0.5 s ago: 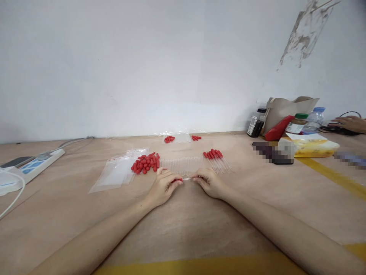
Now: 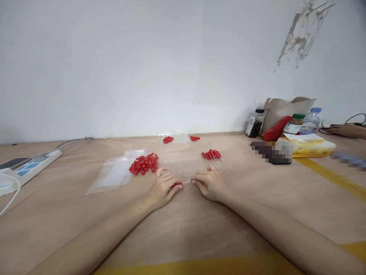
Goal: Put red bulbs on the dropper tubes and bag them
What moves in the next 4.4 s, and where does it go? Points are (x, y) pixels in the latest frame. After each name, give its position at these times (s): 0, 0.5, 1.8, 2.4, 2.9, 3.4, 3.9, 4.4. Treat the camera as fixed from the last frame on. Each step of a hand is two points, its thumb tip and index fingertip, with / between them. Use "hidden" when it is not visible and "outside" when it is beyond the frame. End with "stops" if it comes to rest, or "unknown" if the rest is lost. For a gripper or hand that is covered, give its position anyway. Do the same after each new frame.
red rubber bulb: (178, 184) (178, 185) (205, 155) hidden hidden hidden hidden hidden
clear dropper tube: (190, 182) (189, 183) (209, 163) hidden hidden hidden hidden hidden
clear dropper tube: hidden hidden hidden hidden hidden hidden (196, 168) (189, 174)
left hand: (182, 185)/(181, 186) (182, 186)/(181, 187) (170, 176)/(172, 171) (168, 174)/(165, 175) (151, 156)/(150, 155) unknown
right hand: (194, 180)/(191, 183) (190, 183)/(191, 189) (209, 158)/(212, 161) (204, 160)/(206, 162) (202, 162)/(202, 160) (201, 159)/(203, 163) (197, 170)/(191, 165) (195, 176)/(192, 177)

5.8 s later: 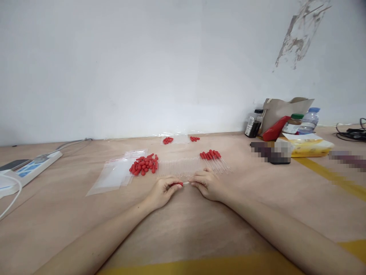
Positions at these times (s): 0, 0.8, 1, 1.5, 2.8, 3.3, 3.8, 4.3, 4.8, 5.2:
red rubber bulb: (178, 184) (178, 186) (178, 183) (205, 153) hidden hidden hidden hidden hidden hidden
clear dropper tube: (190, 183) (188, 185) (188, 182) (211, 162) hidden hidden hidden hidden hidden hidden
clear dropper tube: hidden hidden hidden hidden hidden (201, 162) (201, 164) (196, 170) (187, 183) (186, 185)
left hand: (181, 185)/(185, 185) (182, 187)/(185, 186) (180, 184)/(184, 183) (177, 184)/(171, 187) (162, 167)/(161, 165) (153, 161)/(158, 163) (160, 160)/(156, 164) (172, 185)/(170, 184) (176, 189)/(178, 184) (177, 188)/(180, 187)
right hand: (194, 182)/(188, 184) (189, 184)/(189, 188) (189, 184)/(187, 185) (210, 159)/(212, 165) (201, 162)/(202, 163) (201, 163)/(204, 168) (202, 166)/(205, 171) (200, 172)/(197, 172) (192, 185)/(187, 186) (191, 187)/(185, 188)

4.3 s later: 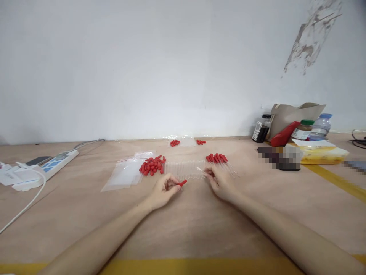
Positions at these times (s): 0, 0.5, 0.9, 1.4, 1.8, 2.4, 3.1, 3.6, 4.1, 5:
red rubber bulb: (182, 183) (182, 185) (183, 187) (185, 191) (185, 195) (183, 193) (213, 156) hidden hidden hidden
clear dropper tube: (203, 172) (194, 184) (193, 186) (195, 189) (196, 193) (194, 192) (219, 163) hidden hidden hidden
clear dropper tube: hidden hidden hidden hidden hidden hidden hidden hidden (204, 170) (197, 182)
left hand: (179, 186)/(178, 184) (184, 189)/(185, 184) (184, 188)/(187, 188) (187, 193)/(190, 193) (189, 196)/(191, 196) (189, 193)/(189, 194) (182, 189)/(183, 187) (182, 186)/(181, 189) (163, 170)/(159, 174) (182, 187)/(186, 188)
right hand: (207, 174)/(204, 174) (199, 186)/(194, 187) (198, 188)/(192, 189) (199, 189)/(193, 189) (200, 192)/(197, 196) (196, 192)/(196, 197) (215, 160)/(219, 165) (206, 167)/(208, 168) (205, 166)/(207, 167) (203, 185)/(198, 184)

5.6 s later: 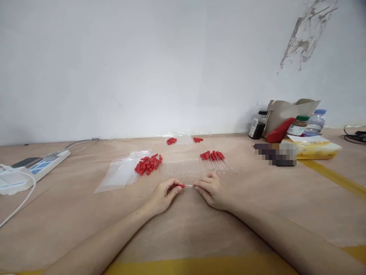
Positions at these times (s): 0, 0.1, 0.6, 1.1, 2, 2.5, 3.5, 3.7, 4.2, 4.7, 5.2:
red rubber bulb: (180, 186) (181, 187) (180, 188) (179, 189) (208, 153) hidden hidden hidden hidden hidden hidden
clear dropper tube: (192, 186) (191, 187) (192, 187) (190, 187) (214, 161) hidden hidden hidden hidden hidden hidden
red rubber bulb: hidden hidden hidden hidden hidden hidden (167, 162) (173, 174) (176, 181) (177, 184) (181, 184)
clear dropper tube: hidden hidden hidden hidden hidden hidden hidden (202, 171) (190, 180) (189, 184) (191, 183)
left hand: (182, 187)/(184, 189) (182, 187)/(185, 188) (183, 189)/(185, 190) (185, 190)/(184, 189) (164, 175)/(164, 171) (162, 174)/(162, 171) (166, 164)/(164, 164) (172, 176)/(172, 170) (180, 184)/(179, 181) (181, 185)/(184, 183) (184, 186)/(186, 187)
right hand: (199, 188)/(192, 187) (198, 187)/(191, 187) (199, 186)/(193, 189) (196, 187)/(191, 189) (214, 158)/(214, 157) (208, 159)/(209, 163) unknown

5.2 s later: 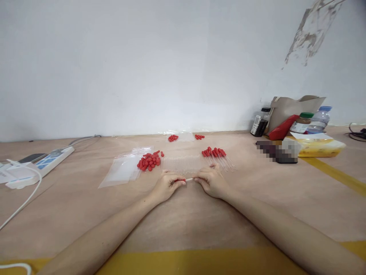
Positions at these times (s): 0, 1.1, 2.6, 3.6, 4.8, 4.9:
red rubber bulb: hidden hidden hidden (179, 169) (183, 183) (183, 183)
clear dropper tube: hidden hidden (199, 165) (197, 168) (192, 180) (192, 180)
left hand: (185, 182)/(187, 183) (186, 184)/(186, 180) (176, 178)/(175, 178) (176, 168)/(175, 168) (187, 184)/(187, 184) (187, 184)/(187, 184)
right hand: (196, 178)/(192, 181) (193, 180)/(192, 183) (199, 161)/(202, 163) (201, 171)/(199, 170) (199, 178)/(192, 179) (200, 178)/(192, 179)

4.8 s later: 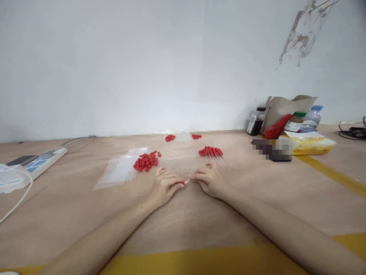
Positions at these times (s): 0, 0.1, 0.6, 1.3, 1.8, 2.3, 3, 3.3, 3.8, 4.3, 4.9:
red rubber bulb: (181, 183) (180, 183) (179, 183) (183, 166) (202, 152) hidden hidden hidden hidden hidden hidden
red rubber bulb: hidden hidden hidden hidden hidden hidden (152, 161) (169, 167) (177, 179) stops
clear dropper tube: hidden hidden hidden hidden hidden (196, 165) (197, 161) (199, 161) (195, 166) (190, 175) (189, 176)
left hand: (184, 184)/(185, 184) (184, 184)/(185, 184) (184, 185)/(185, 184) (179, 180)/(178, 166) (171, 178)/(172, 174) (157, 167)/(155, 164) (155, 163)/(153, 164) (165, 171)/(165, 169) (179, 180)/(179, 178) (178, 176)/(181, 173) (178, 177)/(180, 177)
right hand: (197, 178)/(189, 179) (197, 178)/(189, 179) (191, 181)/(192, 185) (195, 172)/(196, 176) (204, 155)/(207, 159) (197, 162)/(200, 165) (198, 159)/(201, 166) (202, 164)/(203, 166) (200, 168)/(197, 169) (195, 176)/(192, 177) (196, 177)/(192, 178)

